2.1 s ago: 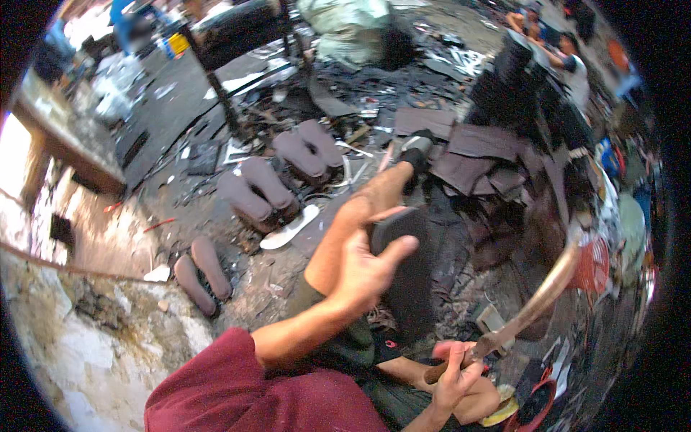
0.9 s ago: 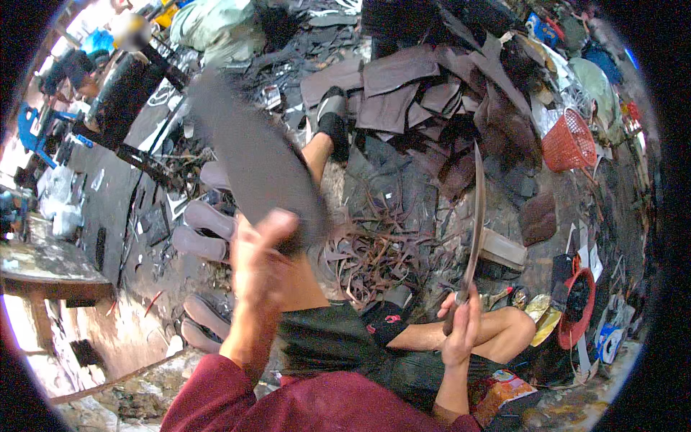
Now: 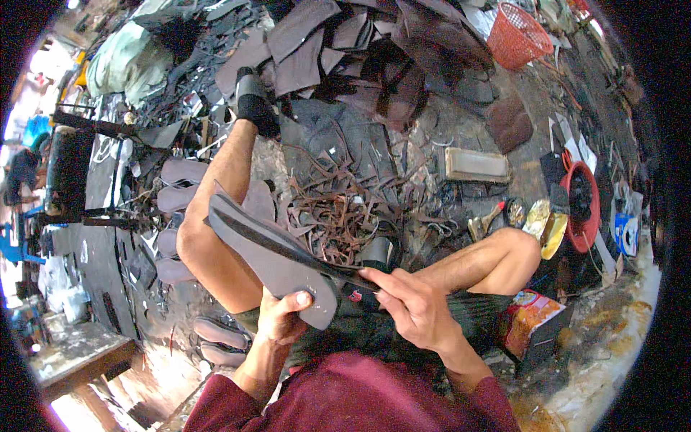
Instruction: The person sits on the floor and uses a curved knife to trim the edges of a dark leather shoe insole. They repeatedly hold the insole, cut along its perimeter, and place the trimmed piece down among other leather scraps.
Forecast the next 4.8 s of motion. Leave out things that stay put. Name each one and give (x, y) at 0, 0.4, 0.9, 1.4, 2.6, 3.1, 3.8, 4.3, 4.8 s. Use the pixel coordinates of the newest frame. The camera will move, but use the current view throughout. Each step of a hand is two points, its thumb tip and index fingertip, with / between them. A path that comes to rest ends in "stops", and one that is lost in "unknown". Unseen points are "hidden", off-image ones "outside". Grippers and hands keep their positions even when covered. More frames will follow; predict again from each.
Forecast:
long curved knife: (299, 255) (238, 218) (282, 284) (270, 267) (366, 261) (263, 192) (402, 105) (422, 60) (419, 115)
dark leather insole: (270, 261) (280, 268) (279, 324) (290, 324) (273, 211) (269, 228) (315, 208) (198, 181) (183, 266)
left hand: (306, 293)/(302, 266) (318, 322)/(309, 274) (244, 266)/(254, 260) (281, 288)/(285, 277) (304, 238)/(301, 224) (305, 276)/(295, 245) (304, 268)/(346, 259) (275, 261)/(200, 232) (201, 229)/(183, 240)
right hand: (378, 296)/(366, 269) (317, 252)/(295, 226) (348, 312)/(334, 288) (352, 275)/(326, 246) (421, 312)/(414, 292) (320, 249)/(310, 220) (336, 187)/(352, 151) (383, 151)/(391, 123) (395, 178)/(403, 166)

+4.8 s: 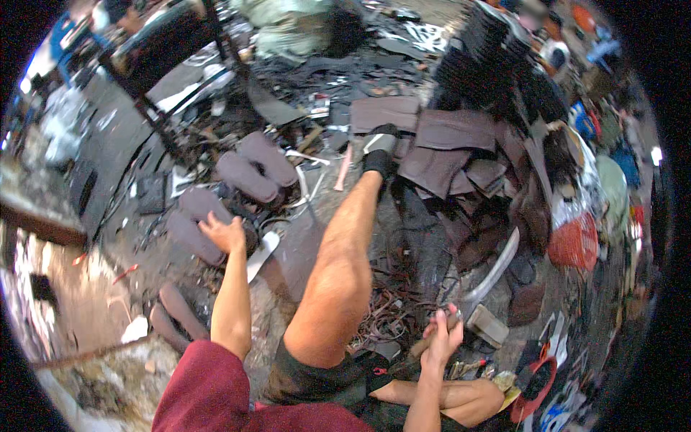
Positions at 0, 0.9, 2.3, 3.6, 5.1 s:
long curved knife: (488, 280) (555, 302) (357, 224) (401, 338) (336, 330)
dark leather insole: hidden (380, 262) (350, 301) (356, 288) (326, 351)
dark leather insole: hidden (410, 241) (384, 288) (427, 296) (427, 296)
left hand: (235, 217)/(210, 212) (393, 288)/(377, 264) (356, 310)/(347, 287) (379, 289)/(375, 276) (342, 405)/(341, 362)
right hand: (442, 311)/(451, 305) (521, 327)/(521, 312) (359, 319)/(375, 302) (412, 391)/(422, 373) (374, 373)/(375, 353)

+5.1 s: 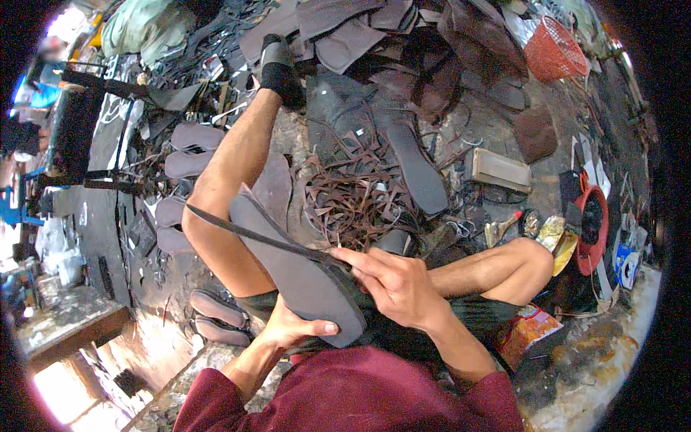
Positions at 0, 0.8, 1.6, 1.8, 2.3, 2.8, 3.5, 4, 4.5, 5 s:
long curved knife: (279, 243) (345, 289) (422, 247) (424, 208) (333, 243) (393, 189) (450, 135) (427, 290) (355, 269) (319, 268)
dark leather insole: (297, 270) (303, 322) (336, 267) (327, 184) (303, 219) (151, 212) (177, 214) stops
dark leather insole: (415, 167) (415, 167) (415, 167) (415, 167) (415, 167) (415, 167) (419, 156) (310, 282) (314, 281) (287, 320)
left hand: (336, 327)/(326, 276) (287, 285)/(303, 267) (308, 307)/(341, 285) (346, 227)/(334, 200) (331, 263)/(321, 234) (178, 206)/(156, 220) (260, 230)/(215, 207) (264, 218)/(279, 211) (269, 217)/(280, 209) (254, 255)/(280, 248)
right hand: (355, 274)/(339, 250) (395, 317)/(388, 298) (464, 280)/(446, 245) (444, 277)/(439, 237) (408, 287)/(398, 257) (460, 156)/(459, 153) (430, 213)/(454, 180) (451, 305)/(444, 283) (406, 298)/(393, 279) (367, 307)/(359, 288)

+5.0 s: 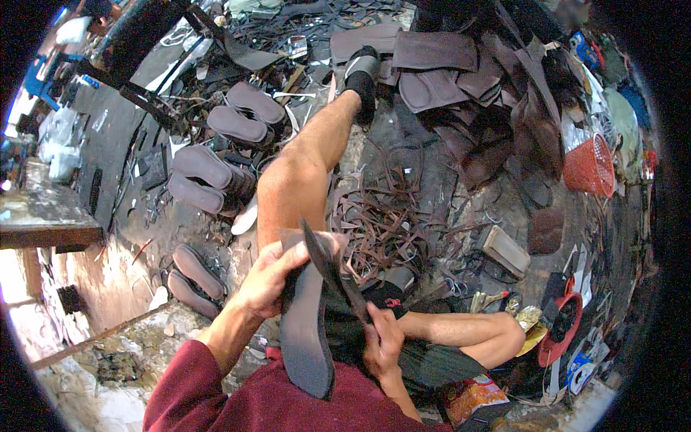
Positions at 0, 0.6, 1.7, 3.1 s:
long curved knife: (337, 278) (312, 253) (360, 235) (367, 301)
dark leather insole: (307, 316) (324, 303) (348, 223) (389, 348)
left hand: (308, 247)/(325, 249) (354, 286)/(357, 276) (356, 260)/(361, 236) (394, 332)/(396, 314)
right hand: (366, 326)/(368, 307) (397, 276)/(379, 246) (404, 313)/(409, 282) (440, 334)/(441, 296)

